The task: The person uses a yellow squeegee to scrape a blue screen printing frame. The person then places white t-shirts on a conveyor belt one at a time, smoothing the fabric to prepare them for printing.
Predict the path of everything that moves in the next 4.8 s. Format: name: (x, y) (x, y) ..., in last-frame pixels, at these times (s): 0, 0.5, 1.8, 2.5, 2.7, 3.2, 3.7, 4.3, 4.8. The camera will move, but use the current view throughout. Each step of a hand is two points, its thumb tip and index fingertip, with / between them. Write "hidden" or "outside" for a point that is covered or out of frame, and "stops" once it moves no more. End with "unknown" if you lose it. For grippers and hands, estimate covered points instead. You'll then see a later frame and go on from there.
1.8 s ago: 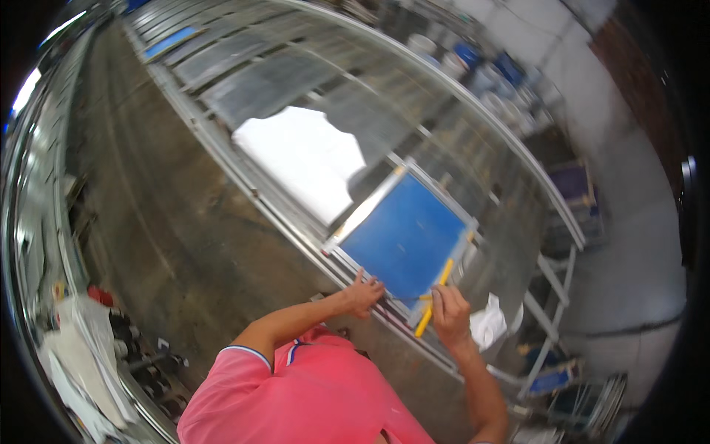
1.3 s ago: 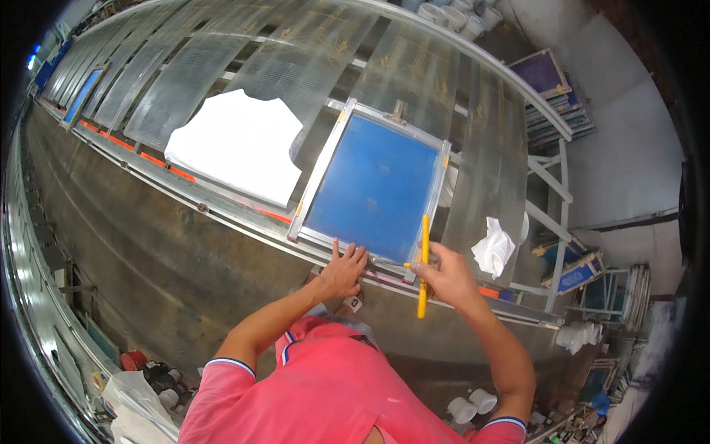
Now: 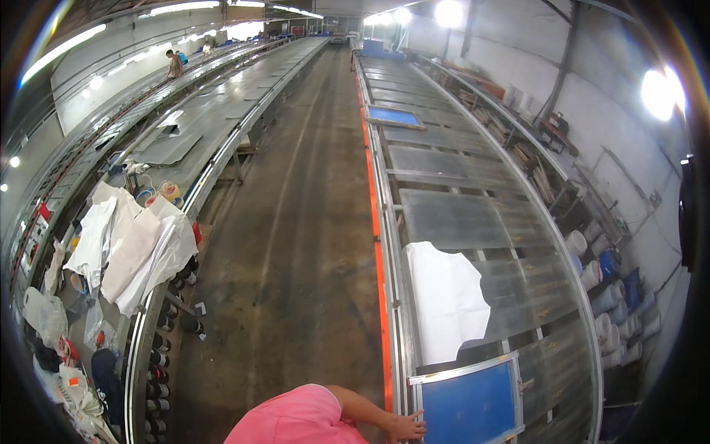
yellow T-handle wrench: outside outside (446, 443) (462, 433) (447, 440) outside outside outside outside
left hand: outside/(421, 436) outside/(417, 435) (404, 422)/(413, 419) (404, 422)/(417, 419) (404, 420)/(418, 418) outside outside outside outside
right hand: outside outside outside (474, 430)/(470, 431) (450, 438)/(443, 439) outside outside outside/(470, 439) (462, 440)/(452, 441)

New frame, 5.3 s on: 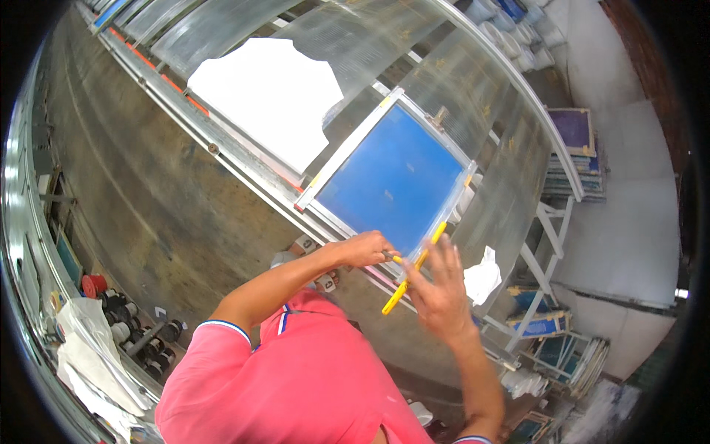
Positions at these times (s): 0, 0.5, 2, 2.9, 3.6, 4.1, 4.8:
yellow T-handle wrench: (406, 266) (368, 234) (386, 249) (356, 273) (368, 305) (368, 288) (361, 294)
left hand: (390, 258)/(386, 258) (369, 264)/(368, 261) (379, 246)/(382, 245) (355, 294)/(368, 256) (347, 289)/(372, 278) (308, 248)/(319, 230) (344, 241)/(354, 227)
right hand: (415, 284)/(417, 259) (387, 245)/(376, 260) (392, 278)/(400, 252) (365, 285)/(378, 269) (382, 312)/(380, 307) (389, 292)/(387, 288) (387, 290)/(387, 284)

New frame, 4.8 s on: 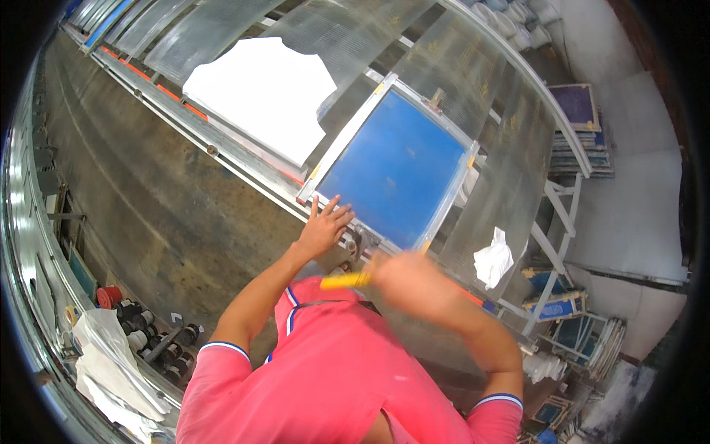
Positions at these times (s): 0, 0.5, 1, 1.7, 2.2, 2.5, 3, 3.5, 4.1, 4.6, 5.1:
yellow T-handle wrench: (361, 279) (434, 269) (407, 261) (410, 271) (415, 264) (419, 248) (500, 280) (436, 228) stops
left hand: (343, 229)/(352, 214) (340, 231)/(350, 213) (354, 221)/(359, 213) (444, 231)/(448, 234) (454, 241)/(459, 244) (469, 183)/(467, 179) (310, 169)/(307, 164) (325, 168)/(318, 155) (323, 172)/(319, 156) (321, 166)/(316, 157) (315, 161)/(312, 157)
right hand: (386, 272)/(385, 266) (435, 281)/(434, 272) (404, 270)/(407, 259) (395, 261)/(393, 263) (403, 252)/(401, 249) (406, 239)/(402, 236) (515, 279)/(501, 260) (425, 221)/(434, 224) (429, 221)/(437, 222) (429, 217)/(434, 224) (436, 216)/(438, 223)

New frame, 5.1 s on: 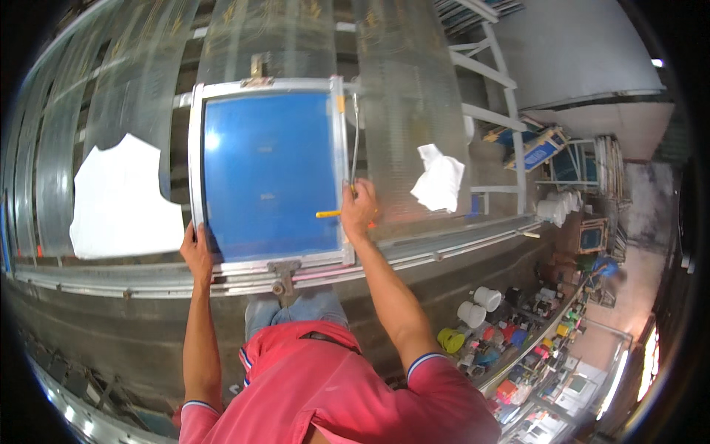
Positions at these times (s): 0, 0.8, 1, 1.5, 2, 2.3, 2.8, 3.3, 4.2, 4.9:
yellow T-handle wrench: (353, 198) (429, 197) (429, 197) (429, 197) (431, 195) (448, 192) (322, 325) (332, 301) (424, 208) (424, 208)
blue screen printing frame: (270, 175) (271, 179) (277, 178) (280, 179) (275, 179) (270, 179) (268, 152) (269, 158) (284, 177) (272, 173)
white t-shirt panel: (122, 202) (122, 202) (122, 202) (122, 202) (122, 202) (122, 202) (122, 202) (122, 202) (122, 202) (145, 200)
left hand: (199, 225)/(197, 219) (209, 228)/(198, 223) (209, 228)/(200, 222) (211, 231)/(200, 226) (204, 248)/(202, 254) (196, 241)/(203, 263) (174, 203)/(180, 227) (190, 211)/(201, 226) (157, 241)/(160, 246) (96, 225)/(88, 229)
right hand: (347, 184)/(355, 187) (396, 182)/(404, 175) (343, 178)/(357, 169) (347, 175)/(357, 173) (429, 192)/(439, 190) (444, 191)/(447, 193) (342, 297)/(334, 311) (327, 274)/(324, 284) (383, 199)/(388, 199) (354, 235)/(367, 228)

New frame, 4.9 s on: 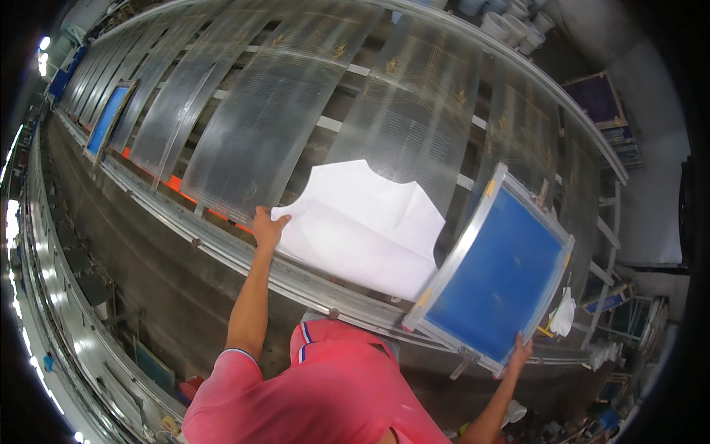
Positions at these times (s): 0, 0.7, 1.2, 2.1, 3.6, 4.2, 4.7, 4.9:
blue screen printing frame: (497, 273) (384, 216) (376, 220) stops
white t-shirt panel: (361, 228) (364, 235) (359, 236) (365, 235) (361, 242) (362, 245) (359, 254) (359, 254)
left hand: (287, 215)/(269, 210) (283, 237)/(282, 225) (280, 238)/(279, 224) (284, 236)/(289, 228) (284, 231)/(283, 224) (282, 241)/(277, 241) (278, 250)/(276, 252) (282, 244)/(282, 245)
right hand: (520, 332)/(524, 329) (422, 277)/(435, 277) (412, 283)/(425, 284) (426, 284)/(432, 275) (434, 292)/(437, 283) (426, 296)/(423, 297) (422, 304)/(419, 303) (423, 303)/(419, 302)

